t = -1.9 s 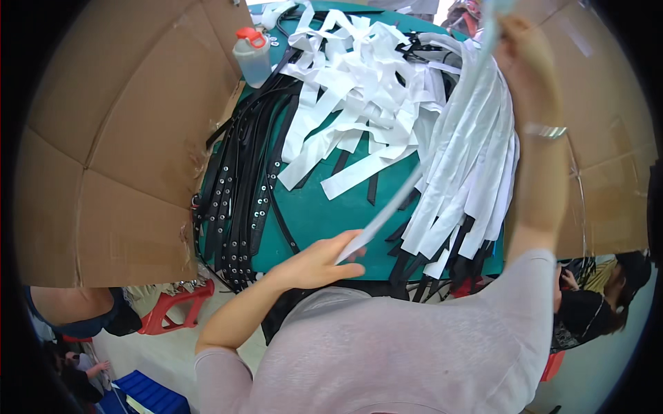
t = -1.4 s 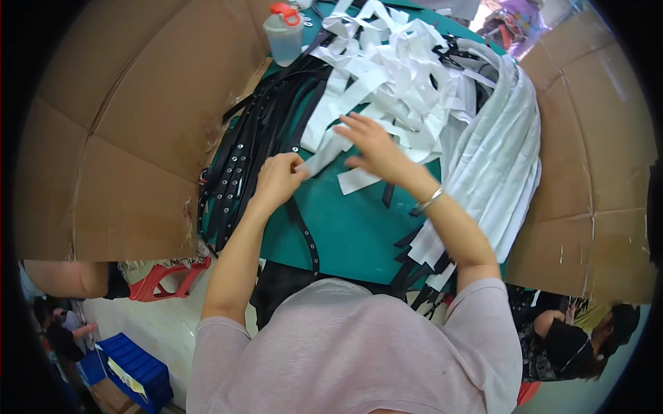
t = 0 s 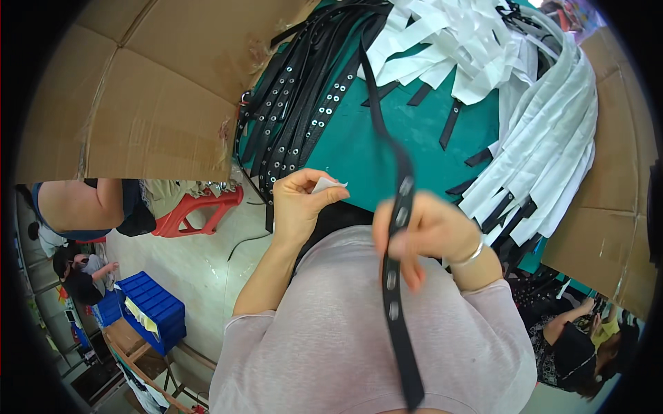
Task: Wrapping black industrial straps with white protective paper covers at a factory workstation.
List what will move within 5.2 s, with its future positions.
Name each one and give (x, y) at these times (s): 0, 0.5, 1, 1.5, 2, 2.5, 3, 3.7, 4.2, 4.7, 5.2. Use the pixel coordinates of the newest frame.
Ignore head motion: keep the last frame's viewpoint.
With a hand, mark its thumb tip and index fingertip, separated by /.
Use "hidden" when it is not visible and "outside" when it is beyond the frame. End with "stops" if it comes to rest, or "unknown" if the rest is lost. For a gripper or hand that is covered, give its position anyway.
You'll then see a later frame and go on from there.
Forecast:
black eyelet strap: (394, 150) (449, 69) (434, 54) (430, 47) (425, 84) (418, 86) (406, 77) (397, 102) (201, 87) (245, 113) (337, 120)
white paper sleeve: (326, 187) (320, 190) (318, 196) (326, 201) (338, 194) (339, 196) (338, 202) (314, 197) (189, 217) (230, 240) (282, 255)
left hand: (341, 191)/(334, 183) (335, 194)/(327, 187) (340, 206)/(330, 198) (347, 218)/(345, 203) (356, 208)/(352, 197) (356, 214)/(352, 201) (347, 202)/(349, 195) (350, 152)/(350, 161) (188, 136)/(212, 130) (245, 153)/(248, 139) (292, 249)/(311, 248)
right hand: (392, 236)/(385, 233) (423, 111)/(430, 109) (405, 109)/(410, 111) (380, 139)/(393, 116) (362, 163)/(365, 163) (359, 167)/(363, 165) (347, 182)/(349, 176) (384, 128)/(357, 113) (285, 24)/(240, 42) (259, 165)/(269, 168) (342, 91)/(310, 121)

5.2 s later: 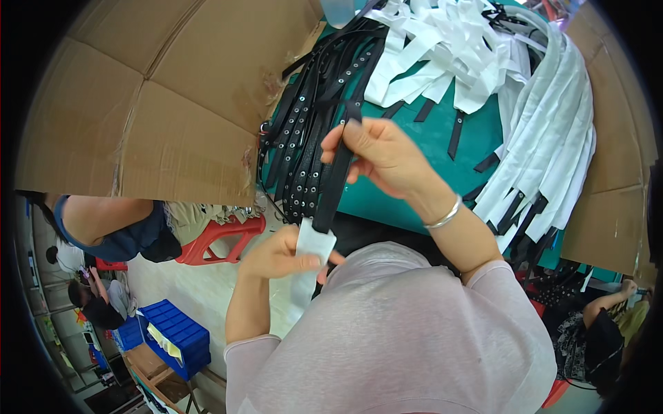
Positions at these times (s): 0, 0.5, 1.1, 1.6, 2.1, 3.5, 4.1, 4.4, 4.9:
black eyelet strap: (347, 140) (379, 111) (381, 104) (378, 97) (388, 80) hidden hidden hidden hidden
white paper sleeve: (309, 264) (341, 219) (347, 215) (335, 204) (342, 191) (563, 128) hidden hidden hidden
white paper sleeve: hidden hidden hidden hidden hidden (389, 63) (384, 159) (342, 211) (317, 242)
left hand: (317, 263)/(334, 262) (343, 176)/(376, 187) (357, 178)/(377, 192) (335, 180)/(357, 191) (349, 162)/(370, 176) (403, 129)/(392, 118) (374, 189)/(370, 186) (321, 150)/(315, 149) (196, 185)/(209, 164)
right hand: (349, 115)/(324, 144) (362, 138)/(365, 160) (384, 111)/(378, 116) (358, 135)/(349, 142) (388, 89)/(376, 86) unknown

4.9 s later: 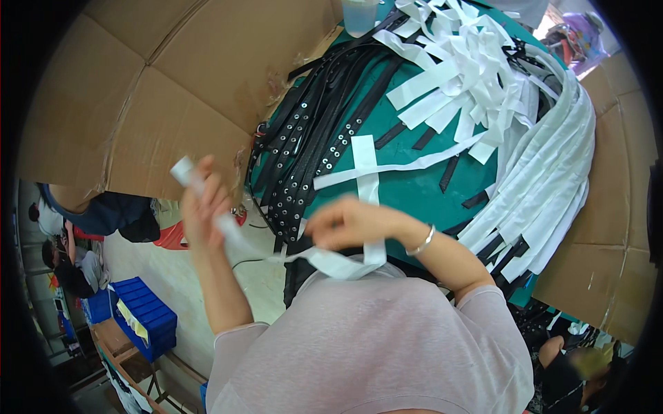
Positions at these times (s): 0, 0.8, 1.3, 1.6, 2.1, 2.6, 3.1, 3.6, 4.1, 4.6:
black eyelet strap: (357, 119) (425, 114) (463, 134) (463, 137) (458, 136) (458, 134) (404, 140) (393, 135) (398, 134) (409, 145)
white paper sleeve: (300, 256) (338, 232) (352, 244) (353, 232) (353, 227) (359, 227) (359, 231) (341, 226) (338, 225) (341, 218)
left hand: (187, 180)/(203, 161) (351, 211)/(351, 203) (352, 210)/(356, 210) (360, 223)/(358, 213) (364, 227)/(357, 218) (366, 228)/(360, 218) (361, 210)/(362, 207) (348, 193)/(350, 194) (348, 187)/(351, 188) (348, 226)/(347, 233)
right hand: (317, 226)/(311, 219) (401, 161)/(391, 163) (418, 182)/(410, 178) (416, 185)/(408, 180) (408, 189)/(399, 184) (405, 189)/(397, 184) (375, 203)/(370, 196) (389, 160)/(369, 152) (388, 151)/(373, 144) (388, 153)/(370, 149)

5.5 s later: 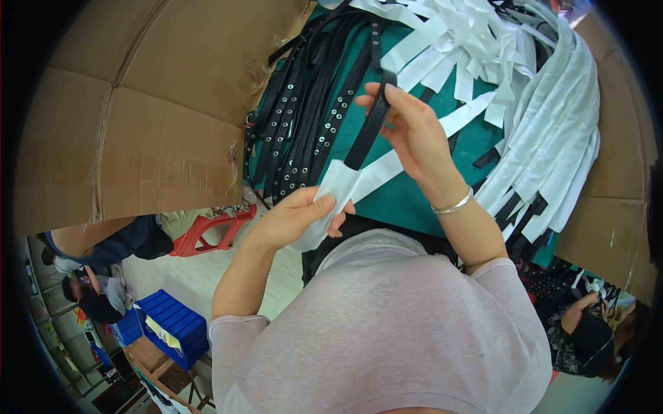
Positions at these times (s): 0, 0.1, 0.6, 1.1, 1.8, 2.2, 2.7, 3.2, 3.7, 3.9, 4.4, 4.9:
black eyelet strap: (380, 103) (384, 100) (359, 103) (346, 103) (387, 89) (390, 103) (519, 85) hidden hidden hidden hidden hidden
white paper sleeve: (326, 205) (322, 210) (320, 215) (316, 208) (321, 206) (332, 193) (436, 158) (549, 123) hidden hidden hidden hidden
white paper sleeve: (399, 160) (399, 160) (399, 160) (399, 160) (399, 160) (399, 160) (399, 160) (424, 136) (287, 223) (228, 262) (376, 193) (352, 201)
black eyelet strap: hidden hidden hidden hidden (352, 80) (352, 80) (352, 80) (352, 80) (352, 80) (355, 84) (388, 104) (429, 103)
left hand: (333, 195)/(346, 209) (329, 197)/(343, 211) (329, 199)/(340, 214) (333, 200)/(334, 213) (344, 199)/(342, 208) (366, 177)/(365, 191) (406, 195)/(409, 195) (367, 180)/(361, 157) (141, 321)/(141, 312) (115, 351)/(112, 337) (380, 181)/(387, 181) (355, 179)/(362, 173)
right hand: (384, 96)/(360, 96) (378, 106)/(357, 107) (362, 115)/(353, 111) (342, 153)/(334, 148) (375, 91)/(356, 84) (392, 89)/(363, 98) (503, 95)/(500, 101) (546, 41)/(545, 16) (343, 156)/(340, 129) (333, 134)/(342, 114) (385, 148)/(377, 140) (428, 160)/(415, 154)

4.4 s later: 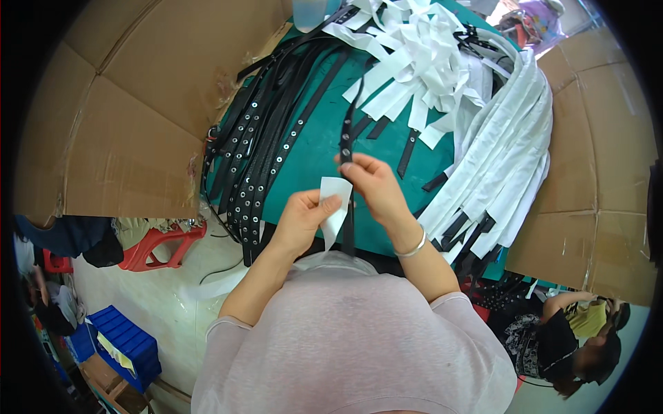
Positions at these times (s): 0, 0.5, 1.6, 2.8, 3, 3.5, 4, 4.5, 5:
white paper sleeve: (331, 212) (310, 218) (305, 212) (310, 221) (306, 236) (303, 237) (289, 222) (197, 317) (258, 256)
black eyelet strap: (348, 129) (388, 130) (403, 128) (378, 128) (365, 126) (359, 130) (383, 104) (310, 143) (334, 88)
left hand: (335, 201)/(342, 202) (313, 197)/(319, 192) (324, 202)/(313, 191) (324, 217)/(325, 218) (319, 228)/(322, 231) (314, 202)/(331, 216) (327, 175)/(336, 186) (207, 303)/(217, 311) (295, 220)/(306, 209)
right hand: (342, 170)/(334, 162) (383, 182)/(371, 177) (359, 173)/(357, 166) (333, 205)/(328, 198) (344, 165)/(334, 165) (339, 169)/(330, 176) (355, 145)/(363, 156) (363, 47)/(352, 45) (383, 76)/(352, 97)

